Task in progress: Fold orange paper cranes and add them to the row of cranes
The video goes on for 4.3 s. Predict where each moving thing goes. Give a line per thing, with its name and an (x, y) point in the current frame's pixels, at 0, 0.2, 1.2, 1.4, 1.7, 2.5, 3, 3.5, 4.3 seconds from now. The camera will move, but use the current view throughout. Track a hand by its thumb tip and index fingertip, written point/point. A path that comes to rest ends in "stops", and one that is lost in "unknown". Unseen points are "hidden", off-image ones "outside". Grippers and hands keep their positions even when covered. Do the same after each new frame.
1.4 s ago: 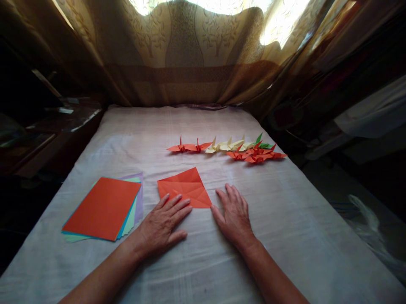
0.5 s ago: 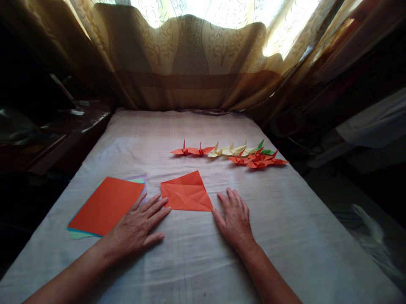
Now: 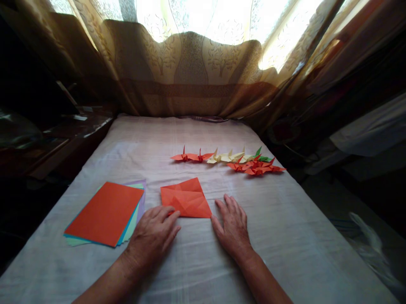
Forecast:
creased orange origami sheet: (187, 198) (187, 197) (191, 208) (193, 209) (193, 211) (189, 205) stops
left hand: (177, 226)/(178, 214) (190, 231)/(192, 217) (187, 221)/(182, 207) (185, 219)/(184, 203) (182, 220)/(185, 215) (169, 236)/(180, 225) (166, 238)/(183, 232) (174, 252)/(185, 232) (175, 255)/(185, 233)
right hand: (216, 215)/(216, 202) (218, 214)/(215, 200) (210, 210)/(206, 210) (210, 223)/(203, 224) (210, 222)/(203, 222) (199, 205)/(200, 207) (200, 203)/(199, 201) (200, 203)/(199, 202) (194, 207)/(189, 207)

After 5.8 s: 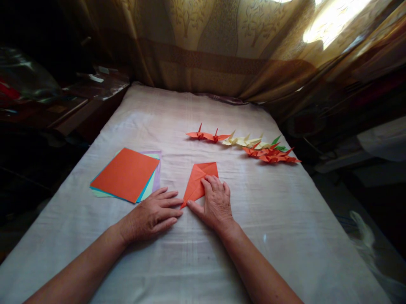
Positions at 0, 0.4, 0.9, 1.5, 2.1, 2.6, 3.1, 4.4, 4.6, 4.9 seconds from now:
left hand: (174, 220)/(184, 215) (174, 220)/(184, 213) (173, 220)/(183, 213) (176, 219)/(183, 212) (177, 220)/(183, 214) (177, 219)/(183, 214) (177, 215)/(186, 204) (185, 193)/(184, 190) (182, 204)/(185, 189) (186, 205)/(185, 192)
right hand: (190, 199)/(200, 181) (187, 201)/(200, 180) (186, 201)/(200, 180) (186, 200)/(199, 180) (213, 186)/(211, 176) (221, 179)/(216, 171) (209, 181)/(207, 171) (226, 204)/(219, 200) (226, 204)/(219, 199) (221, 203)/(218, 199)

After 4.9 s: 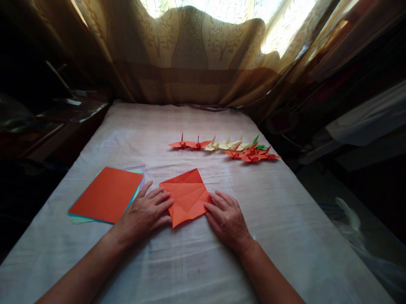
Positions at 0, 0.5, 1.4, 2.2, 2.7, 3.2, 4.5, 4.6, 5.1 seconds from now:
creased orange origami sheet: (187, 196) (187, 190) (186, 189) (181, 182) stops
left hand: (173, 218)/(172, 204) (170, 207)/(173, 204) (198, 231)/(204, 211) (192, 228)/(199, 204) (191, 224)/(200, 203) (189, 225)/(197, 201) stops
right hand: (209, 210)/(205, 206) (209, 205)/(208, 208) (212, 202)/(212, 206) (194, 171)/(193, 173) (206, 192)/(205, 194) (207, 190)/(208, 196) (203, 204)/(198, 194) (203, 204)/(199, 194) (217, 204)/(215, 190)

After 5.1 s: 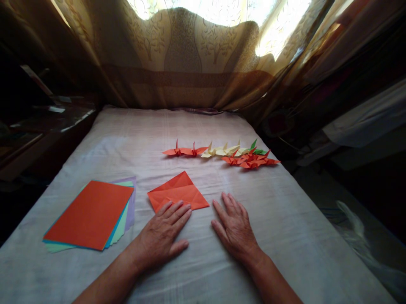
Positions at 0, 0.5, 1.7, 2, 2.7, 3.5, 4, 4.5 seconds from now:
left hand: (187, 242)/(193, 212) (187, 242)/(193, 212) (186, 244)/(192, 212) (181, 245)/(188, 214) (154, 250)/(164, 220) (156, 234)/(164, 219) (168, 212)/(171, 201) (171, 207)/(176, 202)
right hand: (216, 218)/(213, 202) (207, 219)/(203, 205) (205, 222)/(201, 207) (202, 222)/(201, 206) (198, 222)/(199, 207) (205, 210)/(198, 208) (199, 184)/(189, 180) (196, 202)/(195, 205)

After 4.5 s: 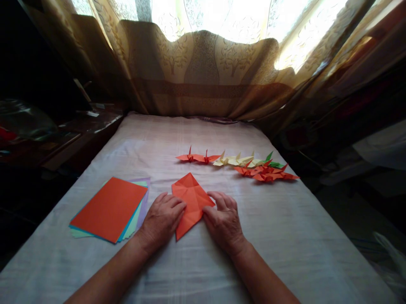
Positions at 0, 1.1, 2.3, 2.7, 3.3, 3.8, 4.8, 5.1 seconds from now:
left hand: (180, 211)/(185, 207) (163, 227)/(171, 224) (168, 232)/(178, 223) (174, 241)/(179, 223) (174, 241)/(180, 221) (174, 242)/(179, 223) (152, 265)/(164, 235) (150, 267)/(162, 239)
right hand: (205, 210)/(203, 212) (193, 205)/(196, 208) (192, 203)/(196, 206) (192, 202)/(196, 203) (184, 213)/(191, 198) (208, 203)/(214, 190) (180, 229)/(179, 207) (179, 229)/(179, 207)

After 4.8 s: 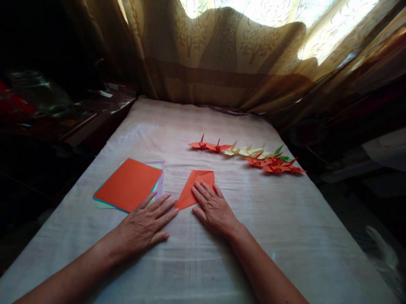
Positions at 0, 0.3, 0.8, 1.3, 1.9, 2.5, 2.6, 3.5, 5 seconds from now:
left hand: (170, 236)/(180, 212) (168, 237)/(178, 215) (188, 209)/(188, 203) (183, 213)/(192, 198) (186, 212)/(192, 198) (189, 209)/(194, 192) (189, 203)/(194, 189) (179, 203)/(185, 205) (185, 209)/(193, 205)
right hand: (193, 208)/(191, 190) (192, 208)/(191, 190) (192, 209)/(189, 190) (202, 197)/(202, 180) (216, 191)/(214, 184) (210, 192)/(207, 180) (211, 189)/(208, 178) (223, 193)/(219, 181) (222, 214)/(214, 203)

